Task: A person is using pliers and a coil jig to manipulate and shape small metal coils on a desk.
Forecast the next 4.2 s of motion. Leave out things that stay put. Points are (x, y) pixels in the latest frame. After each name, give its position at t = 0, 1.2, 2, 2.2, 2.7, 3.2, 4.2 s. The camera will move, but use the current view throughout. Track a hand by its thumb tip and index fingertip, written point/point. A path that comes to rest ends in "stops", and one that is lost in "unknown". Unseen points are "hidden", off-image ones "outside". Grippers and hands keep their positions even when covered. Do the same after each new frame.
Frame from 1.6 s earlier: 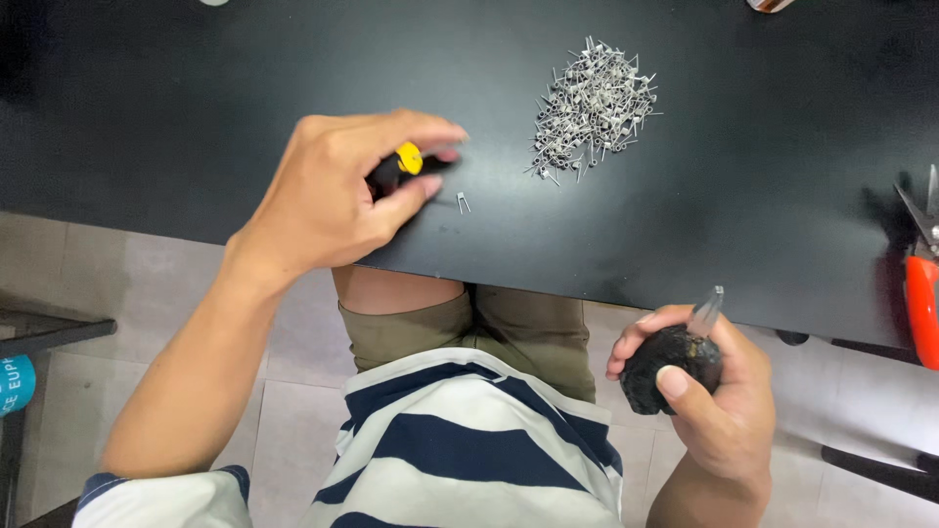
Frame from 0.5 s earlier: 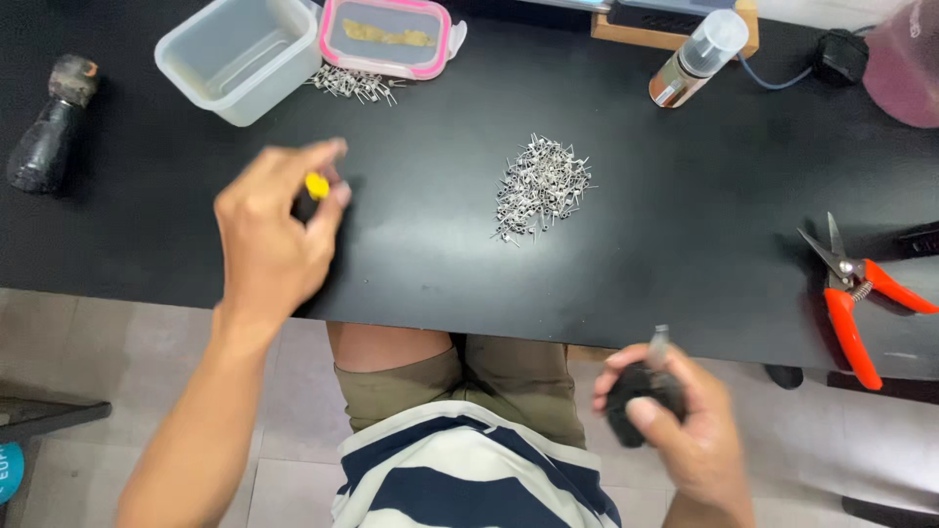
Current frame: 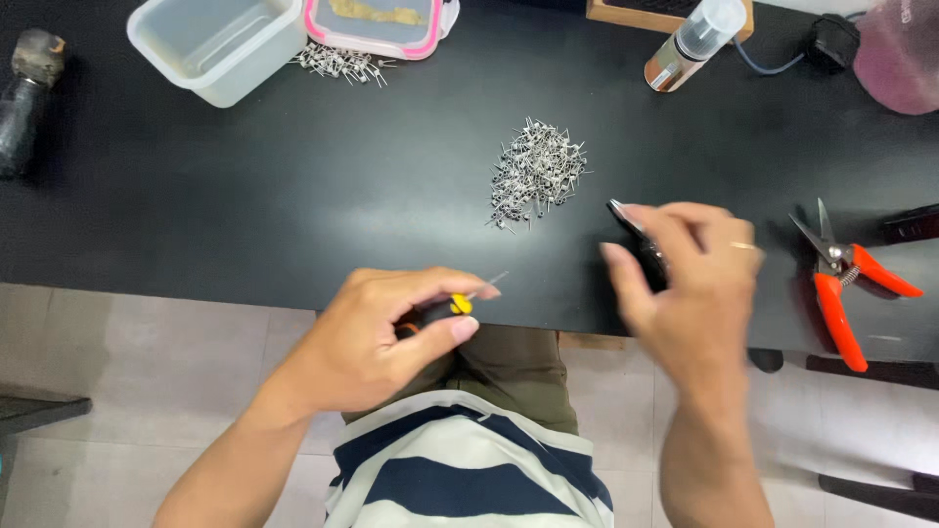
black and yellow coil jig: (448, 308) (496, 336) (509, 353) (510, 354) (506, 344) (509, 296) (505, 304)
pliers with black taped handles: (646, 249) (679, 252) (679, 252) (679, 252) (660, 252) (611, 328) (598, 340)
small metal coil: hidden (565, 317) (564, 343) (564, 339) (555, 331) (548, 267) (541, 278)
left hand: (471, 321)/(491, 301) (521, 348)/(540, 332) (535, 370)/(553, 349) (533, 372)/(563, 337) (525, 349)/(562, 323) (523, 309)/(551, 258) (516, 316)/(544, 265)
right hand: (616, 249)/(627, 211) (564, 319)/(596, 302) (563, 349)/(571, 341) (553, 345)/(569, 339) (667, 292)/(670, 219) (595, 319)/(601, 277) (583, 327)/(587, 293)

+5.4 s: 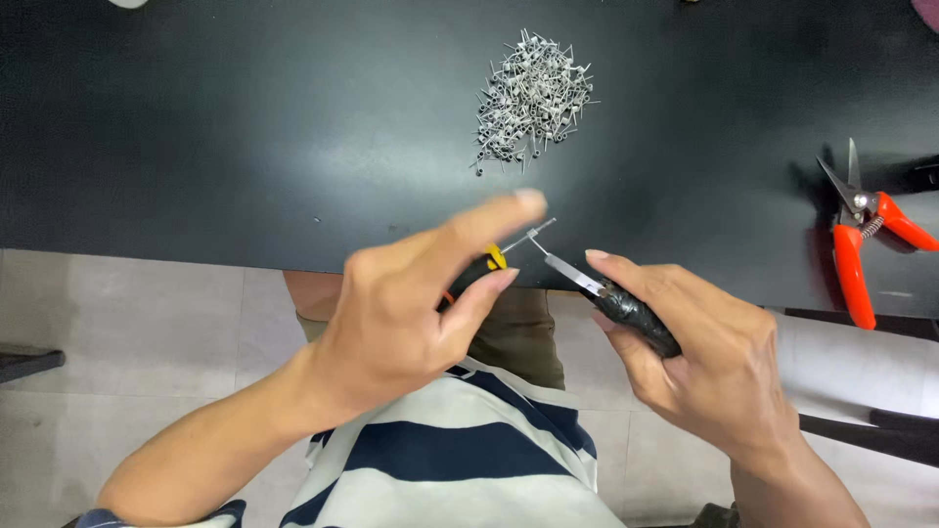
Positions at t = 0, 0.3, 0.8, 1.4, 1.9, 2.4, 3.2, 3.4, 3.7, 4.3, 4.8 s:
black and yellow coil jig: (484, 265) (484, 244) (502, 297) (489, 274) (492, 285) (490, 288) (486, 294) (506, 312) (519, 330) (509, 335) (502, 343)
pliers with black taped handles: (616, 302) (618, 306) (624, 315) (614, 315) (621, 314) (615, 312) (663, 293) (673, 287) (652, 289) (652, 289) (665, 296)
small metal coil: (533, 235) (538, 226) (557, 280) (540, 247) (543, 260) (542, 266) (540, 267) (564, 285) (580, 304) (586, 306) (593, 316)
left hand: (507, 270)/(527, 212) (485, 243)/(540, 231) (520, 311)/(555, 269) (511, 278)/(540, 233) (523, 295)/(542, 243) (512, 297)/(539, 257) (512, 303)/(534, 271) (535, 324)/(558, 287) (546, 339)/(574, 301) (540, 351)/(558, 318) (533, 359)/(548, 325)
right hand: (607, 305)/(596, 261) (607, 315)/(600, 266) (625, 288)/(607, 268) (605, 315)/(602, 272) (613, 306)/(603, 270) (620, 294)/(598, 267) (641, 302)/(642, 266) (632, 301)/(643, 249) (582, 301)/(617, 252) (586, 305)/(604, 266) (586, 313)/(626, 273)

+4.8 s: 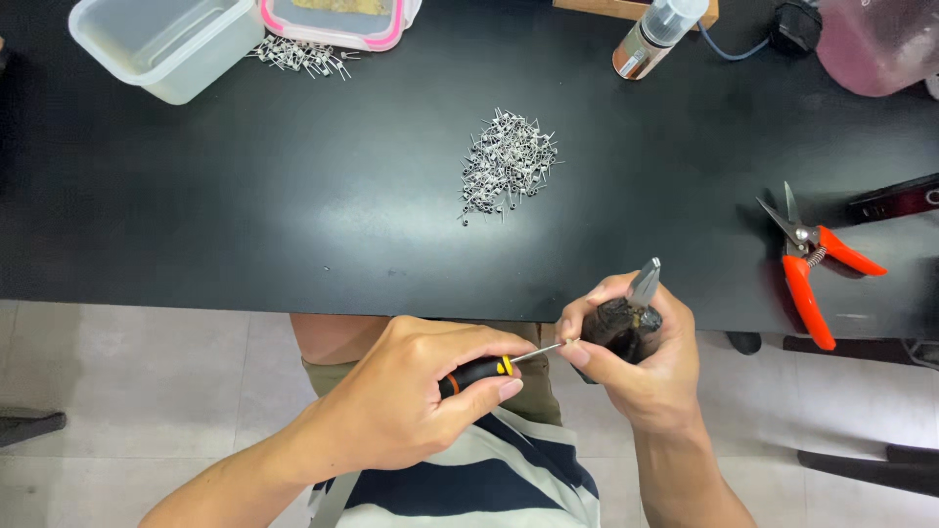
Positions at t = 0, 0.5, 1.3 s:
pliers with black taped handles: (624, 321) (626, 328) (609, 354)
small metal coil: (569, 343) (568, 350) (544, 377)
left hand: (516, 380)/(529, 351) (518, 386)/(533, 363) (517, 401)/(542, 375)
right hand: (564, 342)/(593, 305) (563, 352)/(597, 315) (542, 390)/(581, 330)

